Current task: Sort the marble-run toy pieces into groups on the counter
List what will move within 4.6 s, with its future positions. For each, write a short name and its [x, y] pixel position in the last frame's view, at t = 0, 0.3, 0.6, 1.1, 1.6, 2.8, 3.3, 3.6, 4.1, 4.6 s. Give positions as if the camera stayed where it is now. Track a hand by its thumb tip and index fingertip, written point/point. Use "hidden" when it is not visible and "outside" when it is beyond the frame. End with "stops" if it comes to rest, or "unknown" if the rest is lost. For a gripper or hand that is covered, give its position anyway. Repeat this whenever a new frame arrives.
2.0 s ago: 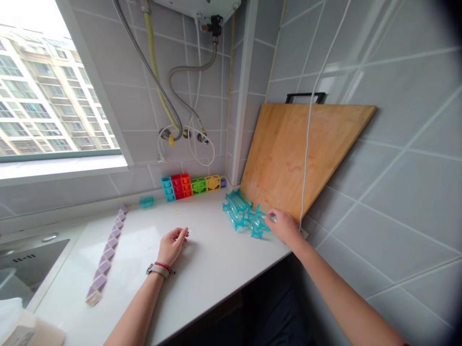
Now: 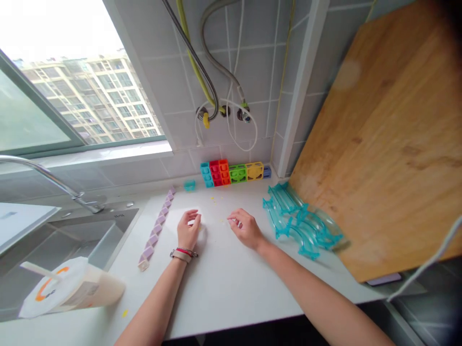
purple and white snake twist puzzle: [158, 227] [158, 227] [158, 227] [161, 224] [204, 266] [244, 270] [241, 269] [242, 269] [237, 269] [237, 269]
left hand: [200, 215]/[199, 213] [209, 228]/[211, 221] [188, 223]/[185, 212] [169, 214]/[164, 213] [212, 251]/[207, 241] [224, 218]/[220, 230] [223, 219]/[219, 236] [222, 220]/[220, 237] [223, 216]/[218, 235] [223, 215]/[220, 235]
right hand: [231, 222]/[227, 223] [230, 223]/[226, 224] [230, 223]/[228, 225] [230, 223]/[227, 224] [232, 214]/[228, 218] [225, 224]/[220, 234] [227, 223]/[219, 237] [226, 224]/[221, 240] [223, 228]/[222, 238] [224, 226]/[223, 235]

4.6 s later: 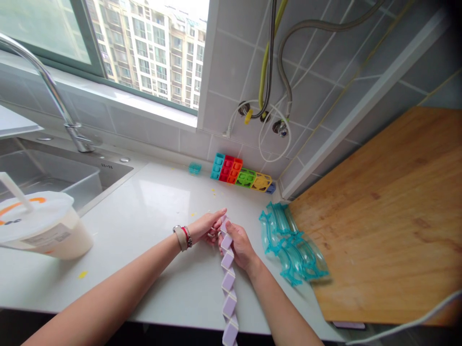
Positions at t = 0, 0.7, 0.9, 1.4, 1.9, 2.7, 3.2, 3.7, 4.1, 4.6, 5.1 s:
purple and white snake twist puzzle: [228, 269] [236, 265] [233, 267] [237, 273] [236, 273] [233, 273] [232, 273] [230, 269] [231, 269] stops
left hand: [228, 211]/[216, 229] [227, 215]/[233, 218] [228, 217]/[231, 223] [231, 216]/[226, 224] [232, 215]/[225, 224] [228, 210]/[223, 224] [228, 210]/[222, 227] unknown

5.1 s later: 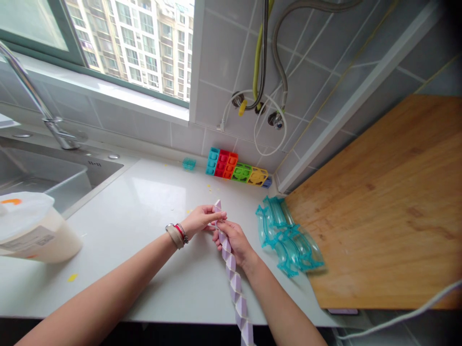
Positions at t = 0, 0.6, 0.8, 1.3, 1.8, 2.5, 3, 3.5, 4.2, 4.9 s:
purple and white snake twist puzzle: [231, 263] [229, 259] [229, 259] [227, 257] [223, 260] [230, 260] [232, 257] [233, 256] [227, 249] [224, 256]
left hand: [228, 215]/[220, 219] [224, 208]/[219, 213] [225, 210]/[220, 220] [225, 209]/[225, 219] [225, 208]/[221, 224] [223, 205]/[232, 221] [225, 209]/[231, 221] [227, 212]/[218, 214] [223, 207]/[220, 213] [222, 204]/[219, 217]
right hand: [218, 222]/[213, 227] [222, 218]/[217, 222] [224, 215]/[217, 223] [227, 215]/[216, 226] [224, 219]/[209, 235] [222, 221]/[213, 230] [223, 222]/[212, 227] [221, 219]/[218, 226] [224, 216]/[216, 225] [220, 222]/[213, 230]

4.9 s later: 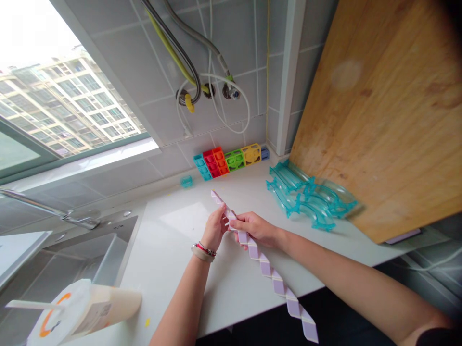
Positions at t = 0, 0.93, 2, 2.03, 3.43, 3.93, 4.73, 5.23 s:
purple and white snake twist puzzle: [252, 248] [253, 248] [254, 242] [255, 242] [251, 236] [247, 232] [246, 242] [246, 239]
left hand: [226, 204]/[231, 216] [226, 204]/[233, 221] [230, 209]/[244, 213] [230, 209]/[244, 214] [235, 208]/[230, 216] [229, 205]/[227, 212] [225, 206]/[226, 219] [232, 207]/[235, 218]

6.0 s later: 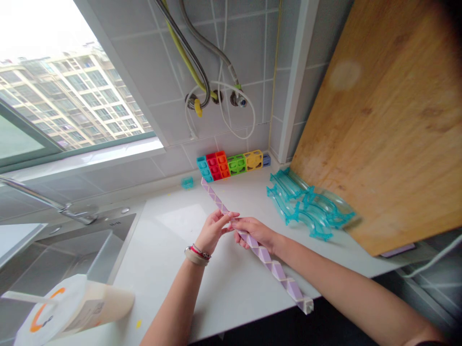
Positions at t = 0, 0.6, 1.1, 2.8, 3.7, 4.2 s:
purple and white snake twist puzzle: [244, 235] [239, 225] [237, 230] [223, 233] [227, 231] [234, 237]
left hand: [233, 212]/[236, 216] [227, 207]/[227, 210] [231, 210]/[230, 223] unknown
right hand: [231, 224]/[232, 233] [236, 216]/[233, 225] [232, 218]/[231, 233] [231, 228]/[225, 236] [235, 242]/[229, 240] [240, 226]/[225, 240]

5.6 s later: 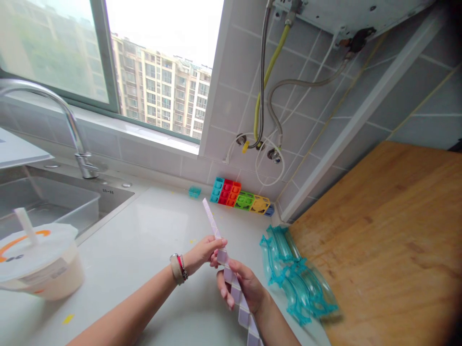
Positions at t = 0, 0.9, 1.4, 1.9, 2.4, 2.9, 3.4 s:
left hand: [229, 241]/[217, 259] [228, 244]/[216, 251] [230, 244]/[218, 253] [227, 237]/[218, 250] [225, 235]/[214, 253] [231, 242]/[218, 259] [230, 242]/[220, 252]
right hand: [230, 259]/[215, 274] [223, 257]/[211, 259] [227, 249]/[214, 259] [225, 255]/[218, 263] [223, 259]/[217, 261] [224, 257]/[217, 260] [228, 255]/[215, 260]

